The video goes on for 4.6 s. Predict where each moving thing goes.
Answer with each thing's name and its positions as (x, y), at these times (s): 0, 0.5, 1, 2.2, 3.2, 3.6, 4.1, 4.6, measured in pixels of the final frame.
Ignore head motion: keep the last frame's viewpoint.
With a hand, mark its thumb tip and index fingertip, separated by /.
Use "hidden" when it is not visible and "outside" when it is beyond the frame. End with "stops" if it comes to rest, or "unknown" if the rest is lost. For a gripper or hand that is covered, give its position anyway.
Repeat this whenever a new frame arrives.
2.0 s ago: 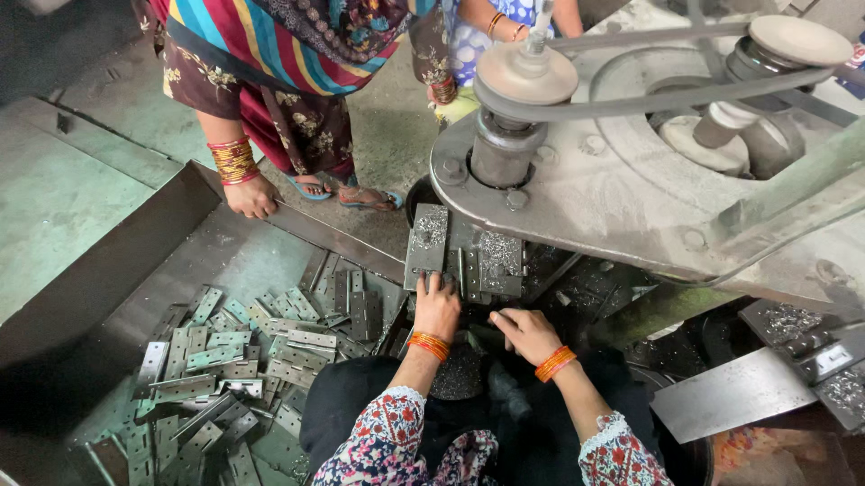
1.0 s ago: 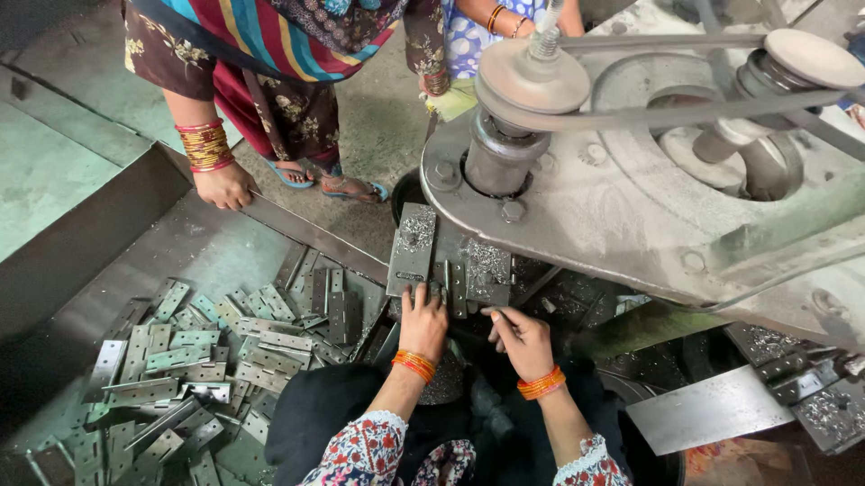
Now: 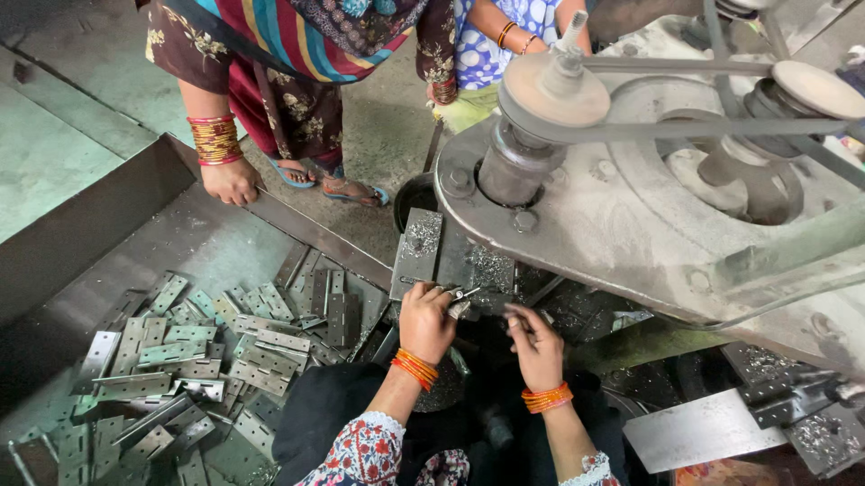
steel hinge with holes: (473, 297) (496, 299) (481, 299) (443, 277) (440, 266) (440, 259) (441, 247) (442, 242)
left hand: (452, 312)/(454, 295) (465, 302)/(470, 296) (460, 291)/(451, 269) (454, 304)/(450, 296) (456, 297)/(451, 293) (456, 282)/(454, 279) (454, 264)/(452, 261) (453, 268)/(451, 257)
right hand: (513, 321)/(509, 306) (521, 317)/(536, 297) (520, 310)/(529, 302) (486, 357)/(488, 334) (467, 411)/(489, 363) (476, 399)/(489, 356) (471, 399)/(482, 354) (465, 417)/(479, 366)

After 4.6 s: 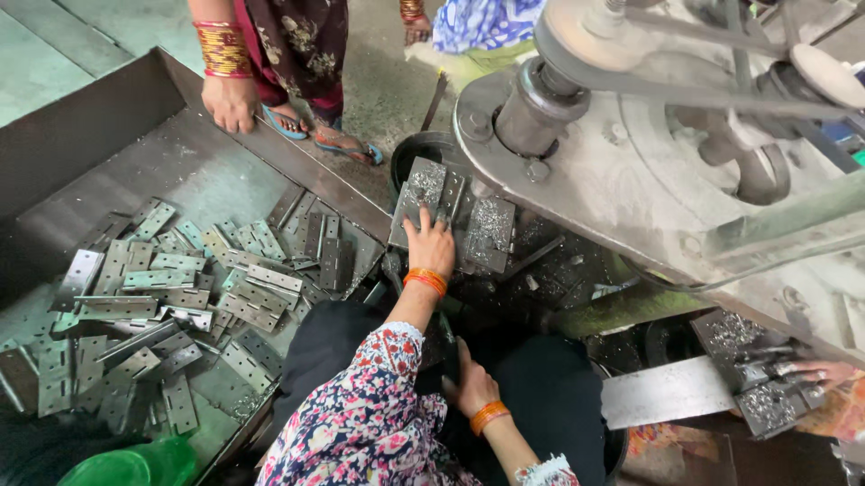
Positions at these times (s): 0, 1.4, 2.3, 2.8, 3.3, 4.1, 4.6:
steel hinge with holes: (456, 203) (451, 195) (269, 300) stops
steel hinge with holes: hidden hidden hidden (224, 290) (354, 231) (438, 245) (446, 236)
bent metal lever with dark handle: (447, 331) (456, 319) (448, 311) (447, 313) (444, 319) stops
left hand: (447, 239)/(445, 228) (463, 221)/(459, 212) (272, 297)/(264, 281) (240, 298)/(235, 273) (344, 252)/(360, 234) (431, 276)/(430, 256) (443, 260)/(439, 248)
right hand: (444, 382)/(462, 335) (457, 371)/(474, 323) (472, 347)/(458, 322) (467, 350)/(453, 326) (459, 361)/(447, 334) (461, 365)/(453, 335) (452, 367)/(472, 330)

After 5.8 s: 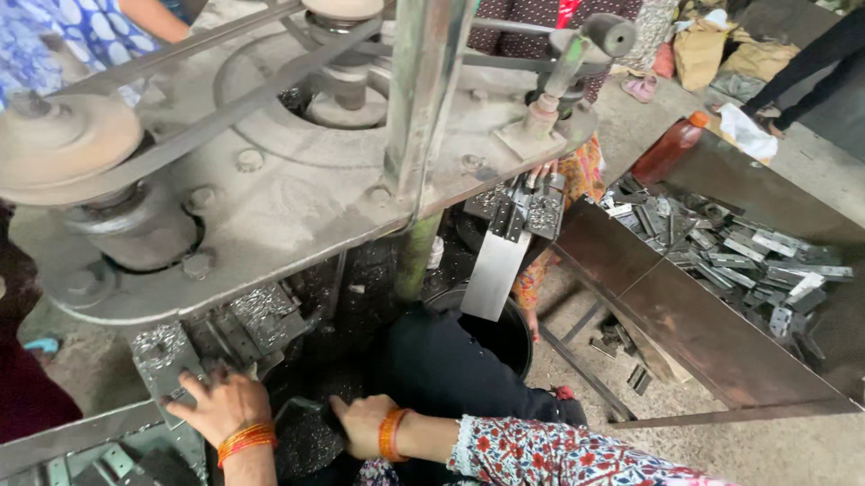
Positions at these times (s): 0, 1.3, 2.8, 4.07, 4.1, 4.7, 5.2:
steel hinge with holes: (223, 348) (218, 335) (250, 371) (263, 389) (274, 377) (266, 363) (235, 366)
bent metal lever with dark handle: (308, 405) (342, 432) (322, 416) hidden hidden hidden (297, 426)
left hand: (245, 379)/(233, 380) (244, 361)/(239, 358) (275, 405)/(265, 391) (239, 402)/(229, 388) (241, 398)/(232, 384) (242, 373)/(221, 368) (254, 387)/(240, 370)
right hand: (350, 446)/(339, 402) (368, 473)/(355, 425) (362, 440)/(338, 406) (341, 402)/(329, 362) (338, 395)/(328, 352) (305, 354)/(286, 341) (289, 405)/(264, 376)

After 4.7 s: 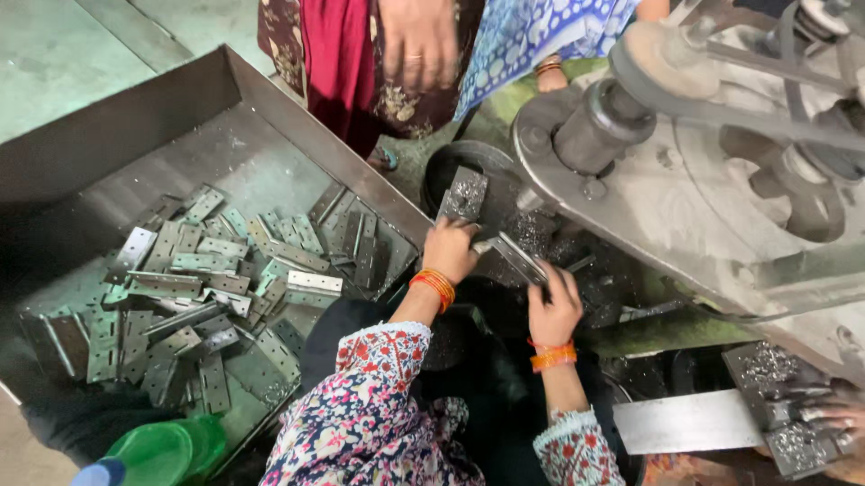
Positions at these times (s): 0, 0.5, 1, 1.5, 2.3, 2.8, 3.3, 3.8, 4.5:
steel hinge with holes: (520, 258) (485, 237) (489, 229) (493, 224) (486, 215) (489, 206) (401, 227) (279, 269) (279, 269)
bent metal lever with dark handle: hidden (472, 311) (472, 342) (469, 341) (469, 325) (467, 332) (477, 326) (479, 327) (474, 322)
left hand: (484, 246)/(478, 229) (470, 260)/(473, 242) (478, 258)/(475, 251) (478, 248)/(477, 240) (474, 247)/(471, 235) (477, 239)/(476, 226) (413, 229)/(399, 208) (335, 307)/(326, 292) (274, 308)/(237, 300)
right hand: (536, 280)/(541, 260) (482, 294)/(490, 262) (464, 390)/(486, 347) (465, 393)/(486, 349) (466, 383)/(485, 328) (461, 397)/(483, 344) (491, 375)/(472, 349) (487, 378)/(469, 351) (483, 371)/(464, 342)

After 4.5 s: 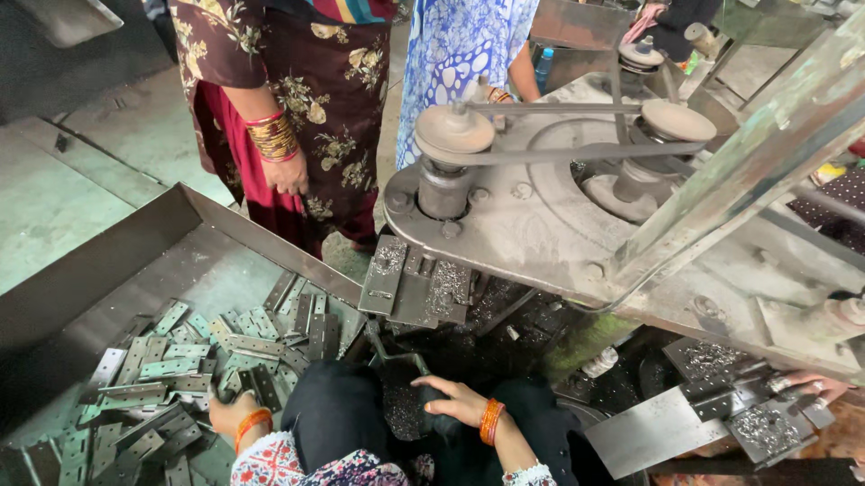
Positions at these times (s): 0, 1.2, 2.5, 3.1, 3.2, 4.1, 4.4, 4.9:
steel hinge with holes: (257, 387) (414, 283) (419, 270) (420, 267) (419, 268) (414, 277) (413, 292) (413, 289)
bent metal lever with dark handle: (420, 364) (413, 357) (420, 383) (416, 383) (417, 379) (412, 369) (416, 365) (416, 362)
left hand: (246, 384)/(212, 382) (407, 308)/(408, 293) (412, 300)/(411, 296) (413, 296)/(412, 291) (417, 300)/(412, 288) (414, 313)/(411, 309) (408, 329)/(409, 317) (406, 312)/(406, 301)
right hand: (430, 409)/(414, 385) (423, 403)/(413, 370) (419, 442)/(435, 390) (418, 445)/(432, 391) (422, 435)/(433, 382) (419, 410)/(428, 373) stops

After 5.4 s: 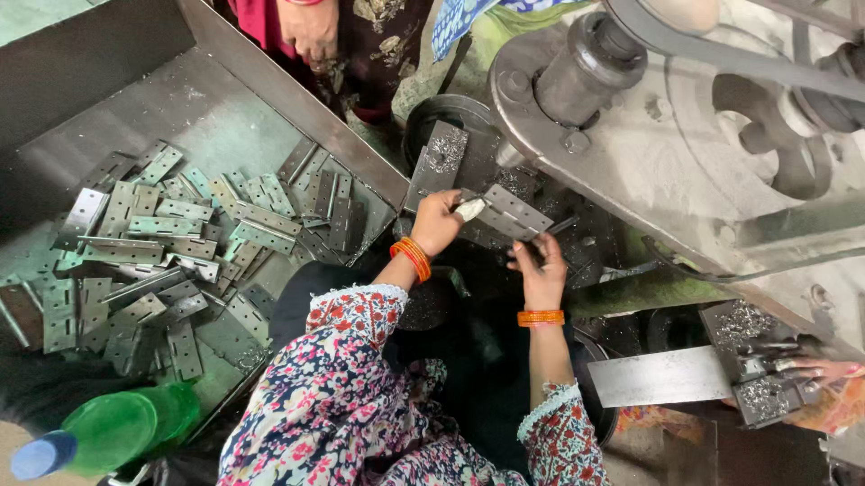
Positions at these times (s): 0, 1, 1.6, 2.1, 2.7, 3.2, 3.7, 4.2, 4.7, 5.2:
steel hinge with holes: (511, 215) (474, 192) (472, 192) (469, 188) (474, 188) (472, 187) (468, 204) (473, 193) (474, 188) (478, 183)
bent metal lever with dark handle: (458, 282) (463, 295) (462, 290) (462, 288) (462, 293) (461, 296) (460, 301) (459, 302) (458, 302) (463, 293)
left hand: (469, 210)/(474, 199) (462, 224)/(460, 216) (460, 223)/(458, 214) (458, 221)/(456, 211) (461, 219)/(458, 210) (466, 222)/(462, 217) (464, 235)/(458, 228) (466, 225)/(461, 220) (465, 219)/(462, 214) (465, 213)/(463, 207)
right hand: (518, 244)/(530, 229) (461, 340)/(482, 300) (462, 338)/(482, 298) (459, 331)/(481, 294) (457, 337)/(480, 299) (458, 342)/(477, 307) (459, 343)/(477, 306) (453, 356)/(475, 311) (454, 350)/(474, 313) (464, 339)/(484, 300)

